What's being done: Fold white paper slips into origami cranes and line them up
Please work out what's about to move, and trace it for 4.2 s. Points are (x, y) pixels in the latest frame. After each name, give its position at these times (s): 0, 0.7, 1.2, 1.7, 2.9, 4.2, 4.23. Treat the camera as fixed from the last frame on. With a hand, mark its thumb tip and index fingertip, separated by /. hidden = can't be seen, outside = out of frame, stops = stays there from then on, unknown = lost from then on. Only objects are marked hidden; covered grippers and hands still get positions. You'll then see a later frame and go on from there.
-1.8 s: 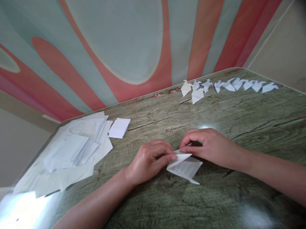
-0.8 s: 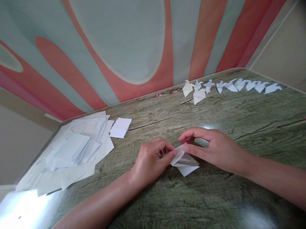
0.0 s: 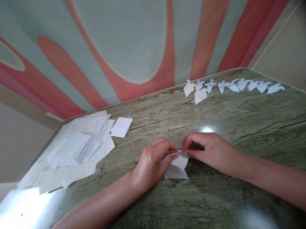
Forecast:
partly folded white paper slip: (177, 165) (178, 168) (175, 170) (175, 167) (188, 184) (179, 155) (179, 155)
left hand: (177, 153)/(177, 153) (179, 157)/(183, 153) (180, 155)/(182, 153) (174, 150)/(175, 154) (179, 159)/(179, 163) (172, 151)/(176, 152) (172, 152)/(178, 152)
right hand: (184, 152)/(186, 153) (184, 162)/(188, 159) (182, 160)/(185, 159) (182, 152)/(187, 157) (185, 156)/(188, 160) (185, 153)/(185, 150) (184, 153)/(185, 150)

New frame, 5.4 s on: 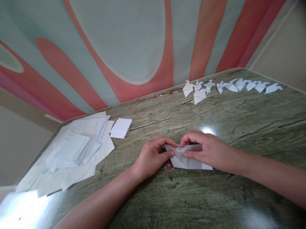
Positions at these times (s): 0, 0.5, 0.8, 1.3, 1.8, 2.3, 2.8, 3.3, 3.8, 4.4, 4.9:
partly folded white paper slip: (185, 158) (185, 159) (182, 158) (187, 160) (188, 155) (184, 153) (182, 152) (183, 155) (183, 155) (178, 137) (178, 150)
left hand: (174, 153)/(176, 148) (173, 153)/(179, 146) (176, 154)/(180, 148) (170, 152)/(177, 149) (165, 147)/(173, 145) (164, 146)/(170, 144) (164, 146)/(171, 144) (173, 153)/(179, 148) (175, 156)/(176, 149) (169, 141)/(159, 126) (170, 142)/(172, 143)
right hand: (184, 153)/(182, 149) (183, 157)/(182, 150) (183, 160)/(182, 151) (185, 158)/(180, 149) (186, 152)/(180, 144) (187, 151)/(179, 145) (184, 148)/(177, 148) (184, 147)/(178, 149) (185, 148)/(180, 148) (186, 140)/(183, 136) (181, 148)/(179, 141)

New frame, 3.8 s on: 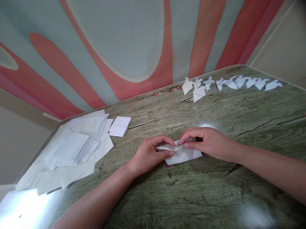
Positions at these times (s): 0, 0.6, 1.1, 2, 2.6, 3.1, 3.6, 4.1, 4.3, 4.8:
partly folded white paper slip: (181, 153) (177, 134) (177, 148) (179, 150) (178, 151) (181, 160) (184, 168) (184, 172) (192, 184) (185, 165)
left hand: (174, 154)/(175, 147) (167, 139)/(158, 124) (168, 140)/(171, 140) (178, 150)/(179, 143) (173, 143)/(175, 138) (177, 146)/(177, 148) (177, 149)/(177, 152) (177, 159)/(186, 159) (179, 170)/(194, 174) (170, 159)/(179, 161)
right hand: (184, 146)/(179, 146) (184, 138)/(182, 134) (179, 146)/(177, 139) (178, 147)/(179, 147) (179, 145)/(179, 143) (178, 148)/(183, 154) (181, 143)/(181, 138) (183, 145)/(184, 149) (183, 154)/(183, 160) (183, 144)/(181, 145)

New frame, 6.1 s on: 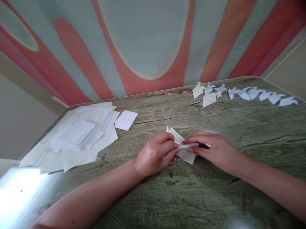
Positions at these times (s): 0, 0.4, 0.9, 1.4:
right hand: (188, 148)/(183, 146) (188, 148)/(183, 146) (191, 142)/(192, 145) (189, 146)/(188, 146)

